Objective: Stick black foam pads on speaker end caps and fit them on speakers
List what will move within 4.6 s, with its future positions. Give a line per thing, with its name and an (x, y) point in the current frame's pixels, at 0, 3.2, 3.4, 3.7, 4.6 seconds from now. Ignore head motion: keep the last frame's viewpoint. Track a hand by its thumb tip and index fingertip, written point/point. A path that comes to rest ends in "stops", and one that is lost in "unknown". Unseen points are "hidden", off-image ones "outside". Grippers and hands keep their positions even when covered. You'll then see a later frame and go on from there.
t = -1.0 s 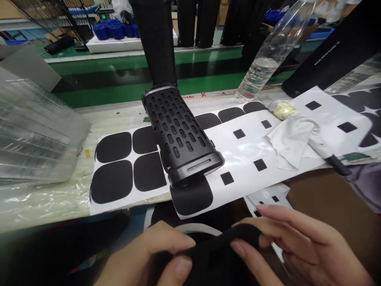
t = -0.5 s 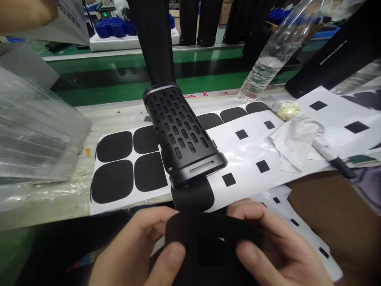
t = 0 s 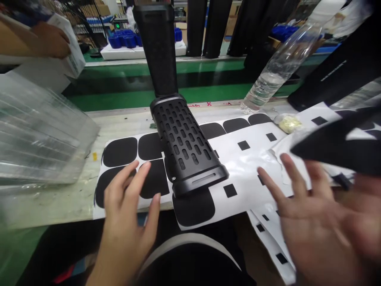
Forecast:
black speaker with slotted grille: (187, 145) (200, 38) (216, 52) (219, 56) hidden

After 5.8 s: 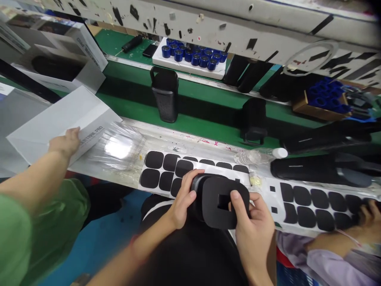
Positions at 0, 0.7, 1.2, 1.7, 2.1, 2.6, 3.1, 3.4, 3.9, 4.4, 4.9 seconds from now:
black speaker with slotted grille: (204, 199) (212, 193) (213, 192) (213, 191) (213, 192) (214, 192) (213, 192) (213, 192) (210, 183) (213, 179) (212, 180)
black foam pad with square hole: (224, 202) (217, 199) (218, 196) (219, 196) (218, 196) (218, 196) (218, 196) (218, 195) (216, 188) (217, 183) (216, 183)
black speaker with carry handle: (165, 95) (165, 95) (165, 95) (165, 95) (165, 95) (165, 95) (165, 95) (165, 95) (165, 95) (142, 88) (165, 125)
left hand: (194, 190)/(203, 172) (200, 196)/(203, 170) (201, 194)/(203, 169) (201, 193)/(203, 168) (200, 193)/(203, 169) (201, 193)/(204, 170) (204, 209)/(204, 169) (204, 208)/(204, 168) (171, 113)/(159, 103) (153, 89)/(121, 77) (175, 135)/(149, 113)
right hand: (229, 193)/(234, 205) (224, 189)/(230, 200) (225, 188)/(230, 198) (227, 189)/(231, 198) (225, 188)/(229, 196) (225, 190)/(230, 197) (225, 189)/(230, 196) (225, 189)/(230, 195) (220, 182)/(229, 185) (221, 178)/(227, 182) (219, 178)/(228, 183)

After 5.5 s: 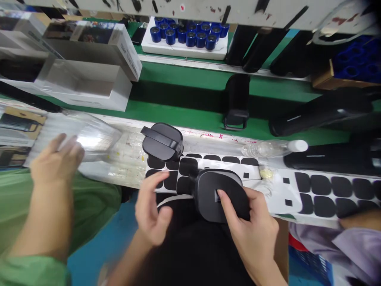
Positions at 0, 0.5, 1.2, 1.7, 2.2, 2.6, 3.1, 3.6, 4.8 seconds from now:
black speaker with slotted grille: (215, 193) (218, 197) (218, 201) (218, 199) (217, 203) (219, 200) (217, 198) (218, 203) (231, 214)
black foam pad with square hole: (221, 196) (223, 199) (220, 202) (219, 201) (219, 210) (221, 210) (218, 210) (219, 213) hidden
left hand: (169, 199)/(162, 169) (216, 221)/(202, 168) (217, 236)/(203, 170) (216, 225)/(202, 171) (214, 208)/(209, 178) (216, 190)/(217, 180) (204, 184)/(217, 179) (214, 209)/(215, 183) (229, 216)/(222, 179)
right hand: (224, 191)/(236, 194) (239, 198)/(237, 198) (216, 227)/(242, 179) (228, 215)/(242, 182) (227, 213)/(234, 188) (219, 191)/(231, 187) (237, 207)/(230, 186) (229, 215)/(228, 185) (271, 239)/(264, 189)

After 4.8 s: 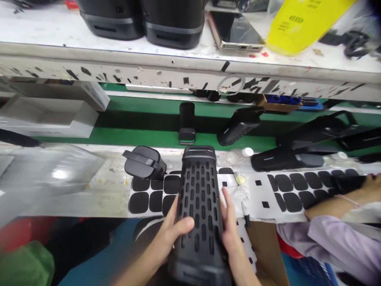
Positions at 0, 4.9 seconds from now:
right hand: (223, 223)/(222, 188) (198, 179)/(195, 181)

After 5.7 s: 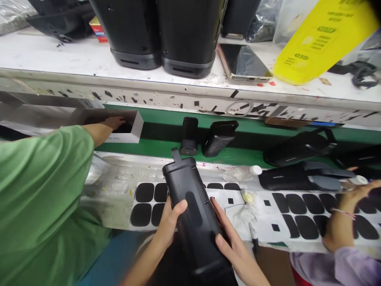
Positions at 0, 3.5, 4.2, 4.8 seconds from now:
black speaker with carry handle: (193, 216) (231, 214) (209, 180) (197, 234)
black foam pad with square hole: hidden (171, 201) (188, 214) (221, 238)
left hand: (186, 198)/(184, 191) (229, 244)/(223, 190) (214, 205)/(192, 161) (202, 265)/(196, 204)
right hand: (212, 233)/(211, 201) (152, 222)/(156, 209) (185, 216)/(179, 216) (229, 217)/(240, 224)

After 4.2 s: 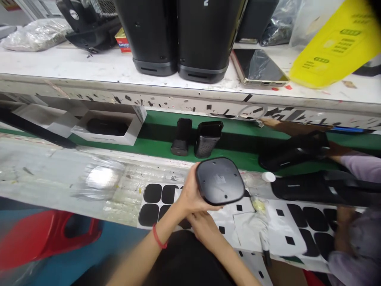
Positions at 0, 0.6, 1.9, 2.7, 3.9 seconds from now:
black speaker with carry handle: (218, 183) (206, 236) (204, 233) stops
black foam pad with square hole: (196, 217) (231, 243) (214, 242) (212, 242) (210, 240)
left hand: (223, 209)/(202, 163) (210, 269)/(204, 206) (196, 241)/(201, 209) (195, 239)/(200, 209) (192, 241)/(197, 209)
right hand: (192, 218)/(186, 217) (239, 222)/(251, 230) (222, 224)/(233, 237) (221, 225)/(231, 237) (218, 228)/(228, 235)

